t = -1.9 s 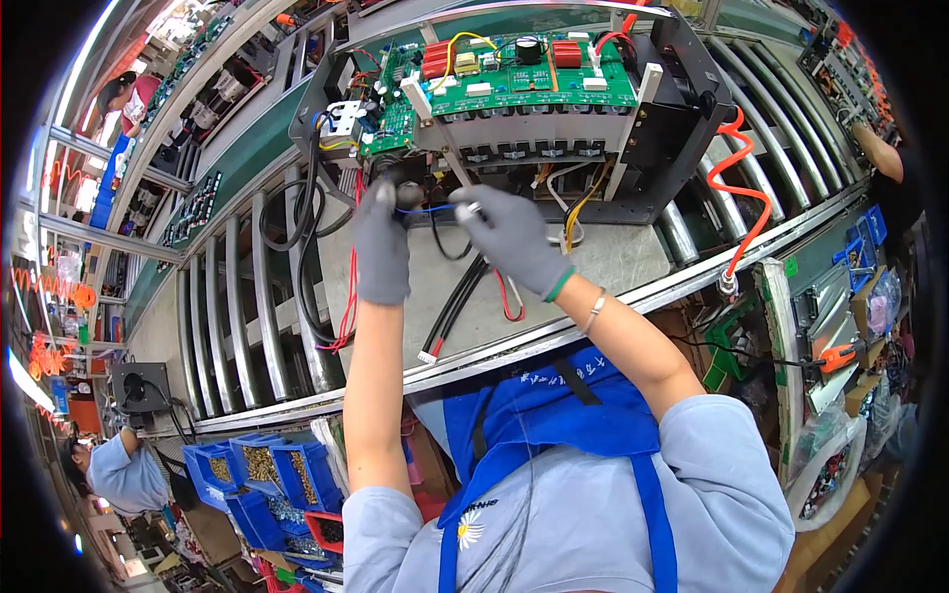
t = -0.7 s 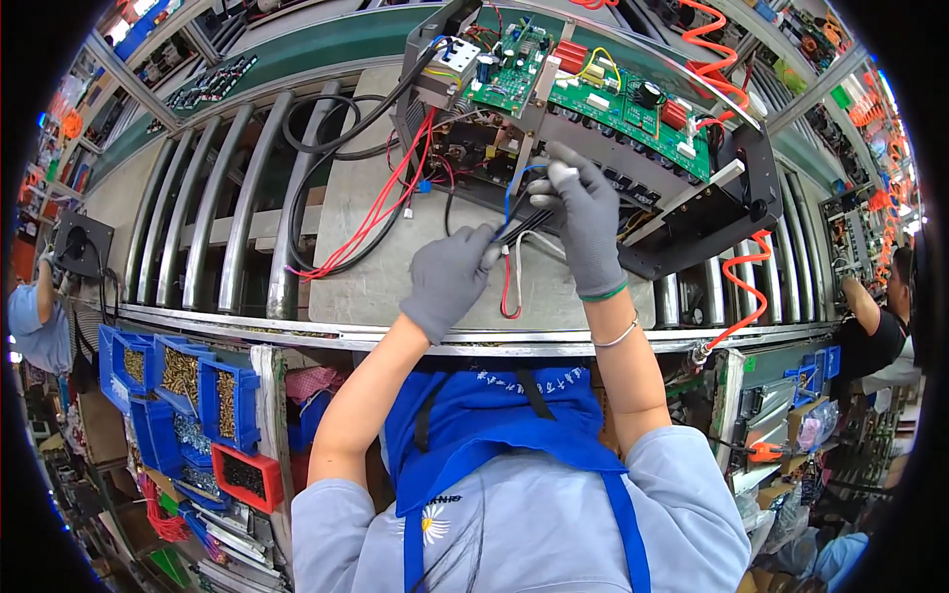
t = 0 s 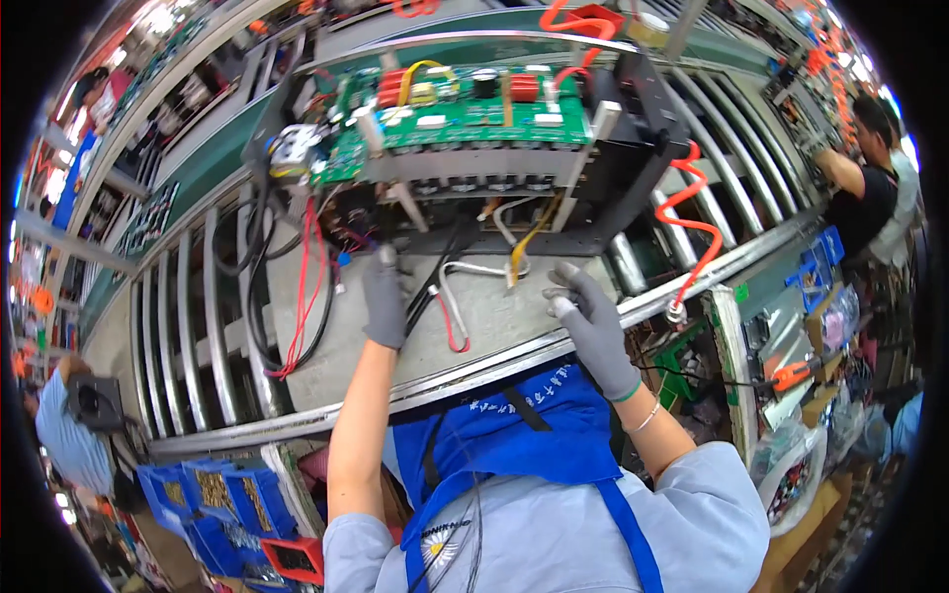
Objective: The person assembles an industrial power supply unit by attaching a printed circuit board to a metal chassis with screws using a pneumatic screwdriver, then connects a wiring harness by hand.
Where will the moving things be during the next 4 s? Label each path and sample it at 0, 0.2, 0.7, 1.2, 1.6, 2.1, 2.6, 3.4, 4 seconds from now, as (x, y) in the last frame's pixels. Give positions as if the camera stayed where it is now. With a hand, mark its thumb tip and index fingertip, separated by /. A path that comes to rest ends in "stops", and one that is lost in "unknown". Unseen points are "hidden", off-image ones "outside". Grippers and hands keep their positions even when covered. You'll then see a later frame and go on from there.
black power supply chassis with green circuit boards: (474, 159) (474, 159) (480, 163) (408, 186) (387, 187) (389, 188) stops
long silver metal bar: (474, 369) (474, 369) (474, 369) (474, 369) (474, 369) (426, 397) (475, 350) (530, 354) (496, 305)
yellow and orange wire bundle: (523, 245) (523, 245) (523, 245) (523, 245) (523, 245) (523, 245) (523, 245) (463, 253) (469, 217)
left hand: (388, 246)/(403, 250) (356, 211)/(353, 202) (332, 228)/(321, 223) (287, 250)/(280, 257) (270, 275)/(266, 283) (269, 285)/(262, 287) (284, 297)/(274, 297) (474, 267)/(463, 264) (438, 247)/(416, 238)
right hand: (558, 300)/(558, 266) (559, 294)/(564, 260) (576, 224)/(593, 206) (537, 244)/(549, 229) (526, 226)/(533, 210) (438, 402)/(423, 395) (511, 351)/(505, 336) (571, 344)/(566, 331) (495, 316)/(495, 305)

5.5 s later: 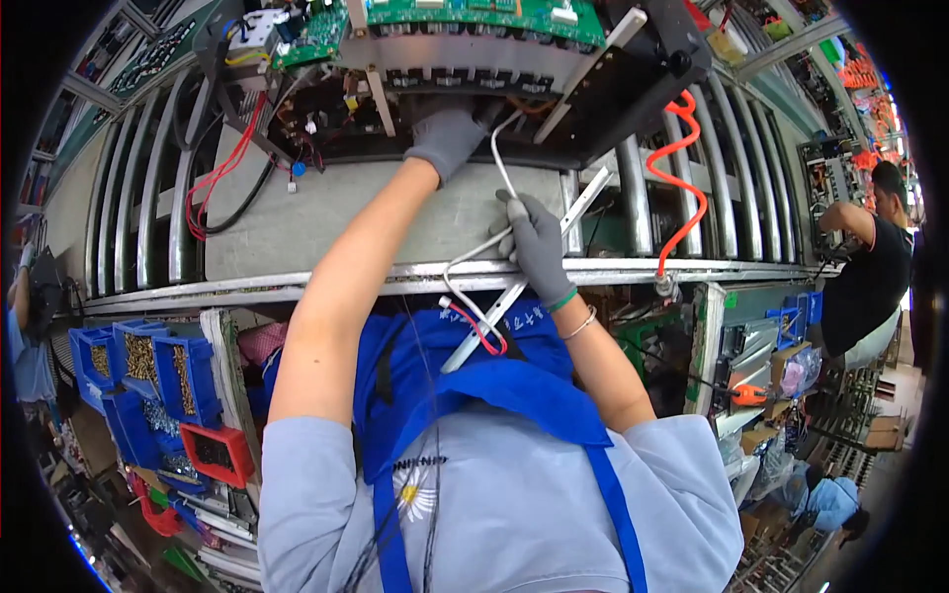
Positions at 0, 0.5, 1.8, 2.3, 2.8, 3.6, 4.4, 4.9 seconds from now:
long silver metal bar: (529, 271) (527, 272) (530, 253) (413, 238) (413, 238) (413, 238) (405, 230) (403, 224)
black sleeved cable pair with white connector: (374, 219) (374, 219) (374, 219) (374, 219) (338, 196) (339, 155) (322, 142) (412, 203)
white sleeved cable with red wire end: (512, 222) (521, 227) (541, 245) (431, 208) (352, 260) (480, 209) (507, 199) (507, 199)
yellow and orange wire bundle: (531, 107) (521, 111) (507, 102) stops
left hand: (503, 108)/(474, 109) (499, 113)/(473, 79) (455, 288)/(466, 236) (330, 250)/(332, 213) (377, 287)/(360, 265) (380, 260)/(367, 237) (294, 229)/(292, 230) (332, 269)/(320, 237)
right hand: (513, 205)/(499, 199) (515, 211)/(500, 202) (538, 220)/(513, 221) (476, 198)/(477, 193) (353, 197)/(339, 185) (322, 169)/(322, 158) (327, 147)/(326, 137) (413, 226)/(397, 196)

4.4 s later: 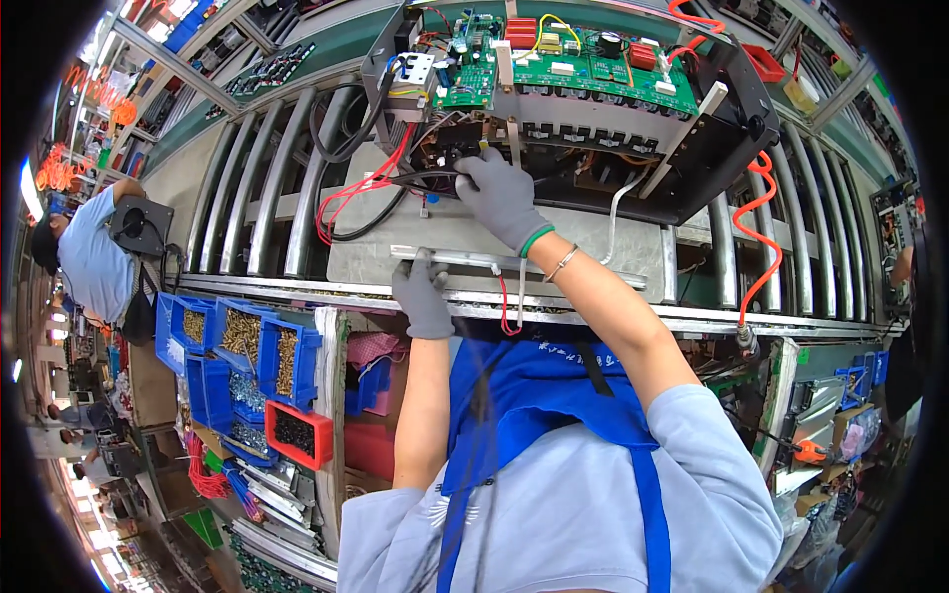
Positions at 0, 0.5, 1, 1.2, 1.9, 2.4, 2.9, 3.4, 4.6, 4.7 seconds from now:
black sleeved cable pair with white connector: (460, 175) (540, 238) (593, 210) (527, 241) (649, 133) (646, 125) (610, 95) (600, 98) (568, 93) (573, 93)
thin yellow looped wire: (550, 16) (550, 16) (550, 16) (550, 16) outside outside outside outside outside outside
left hand: (422, 247)/(418, 249) (467, 283)/(462, 253) (542, 313)/(565, 291) (522, 256)/(536, 223) (638, 41)/(598, 16) outside (445, 3)/(482, 3) (435, 7)/(468, 3) (425, 22)/(462, 9) (430, 18)/(466, 8)
right hand: (463, 180)/(462, 171) (538, 257)/(528, 230) (515, 290)/(499, 228) (512, 248)/(549, 169) (646, 51)/(649, 14) (586, 30)/(584, 21) (534, 34)/(544, 31) (537, 43)/(539, 41) (502, 55)/(506, 53) (510, 50)/(518, 47)

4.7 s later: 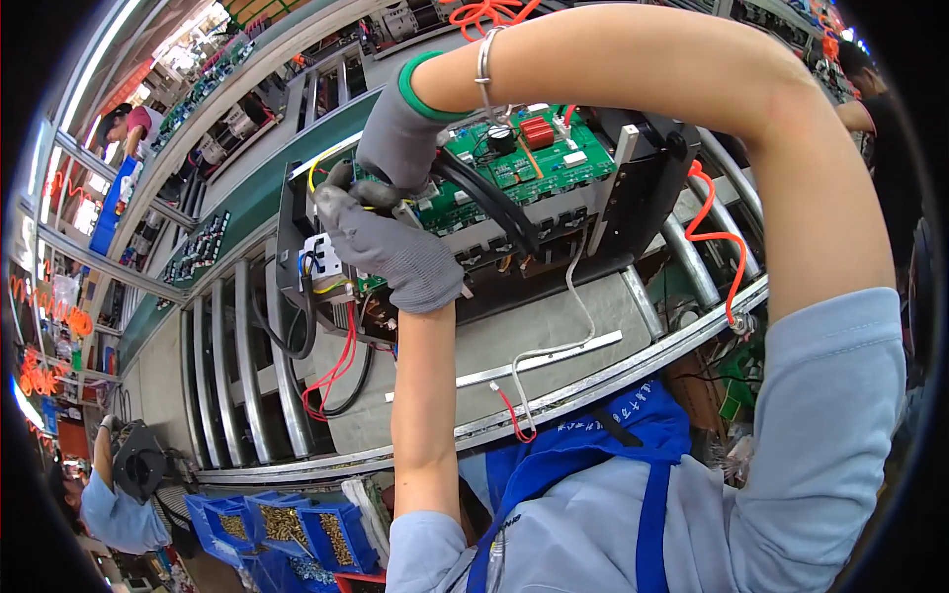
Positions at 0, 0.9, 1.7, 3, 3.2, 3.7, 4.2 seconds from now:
black sleeved cable pair with white connector: (486, 196) (509, 196) (495, 226) stops
white sleeved cable with red wire end: (566, 348) (566, 348) (565, 344) (535, 365) (498, 302) (511, 281) (514, 281)
thin yellow looped wire: (320, 159) (333, 137) (369, 142) stops
left hand: (316, 194)/(346, 160) (326, 178)/(351, 152) (501, 384)/(483, 369) (405, 378)/(446, 378) (429, 373)/(472, 362) (473, 389)/(503, 381) (463, 358)/(487, 347)
right hand: (408, 184)/(414, 173) (419, 186)/(420, 174) (524, 409)/(510, 398) (446, 389)/(432, 379) (385, 290)/(382, 281) (370, 241)/(381, 226) (369, 239)/(381, 223)

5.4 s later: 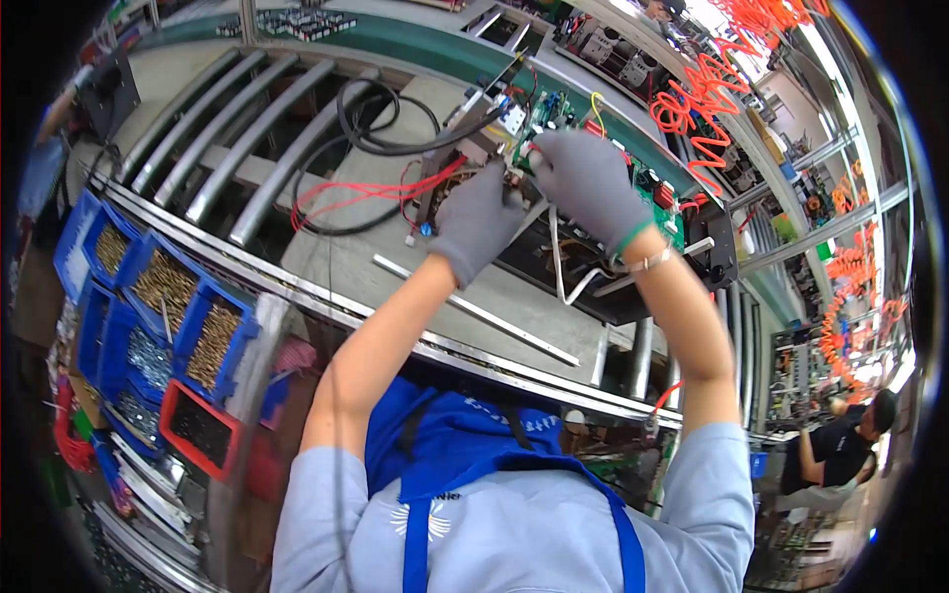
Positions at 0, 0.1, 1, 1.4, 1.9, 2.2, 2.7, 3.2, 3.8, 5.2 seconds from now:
long silver metal bar: (474, 311) (474, 311) (474, 311) (474, 311) (474, 311) (474, 311) (474, 311) (483, 322) (480, 289) (493, 317)
white sleeved cable with red wire end: (559, 270) (559, 282) (620, 237) (598, 288) (700, 252) (698, 232) (677, 236) (658, 217) stops
left hand: (515, 192)/(502, 176) (501, 195)/(499, 167) (580, 121)/(596, 112) (575, 144)/(594, 132) (705, 256)/(713, 250) (700, 227)/(702, 221) (656, 254)/(677, 228) (485, 327)/(496, 310) (492, 275)/(492, 257) (486, 250)/(477, 227)
right hand: (542, 166)/(547, 156) (543, 189)/(546, 154) (644, 284)/(639, 275) (614, 333)/(618, 325) (696, 275)/(710, 266) (712, 261)/(721, 250) (689, 264)/(700, 255) (575, 349)/(588, 331) (558, 348)/(567, 334) (563, 362)/(567, 352)

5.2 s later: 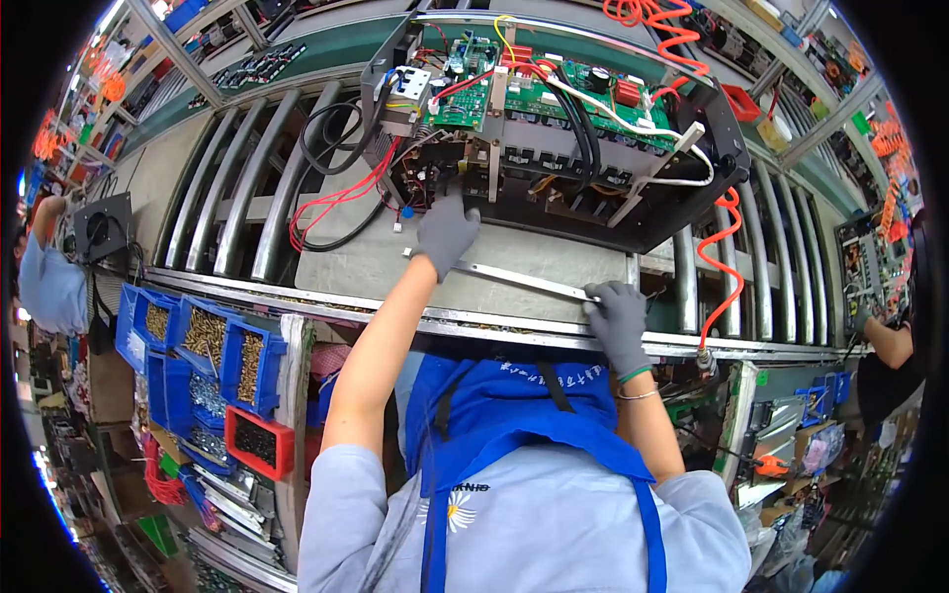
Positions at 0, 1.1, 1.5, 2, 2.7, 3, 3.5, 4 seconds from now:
twisted red and black wire with white connector: hidden hidden (385, 263) (317, 280) (426, 264) (411, 247) (403, 219) (406, 219)
left hand: (475, 212)/(461, 193) (452, 191)/(450, 188) (442, 256)/(437, 249) (333, 313)/(359, 306) (476, 242)/(480, 232) (453, 198)/(457, 196) (465, 182)/(468, 177) (463, 180)/(466, 176)
right hand: (589, 306)/(591, 295) (477, 54)/(477, 39) (507, 44)/(487, 23) (451, 239)/(429, 193) (585, 259)/(564, 251) (552, 194)/(540, 187) (523, 161)/(526, 160) (520, 163)/(525, 161)

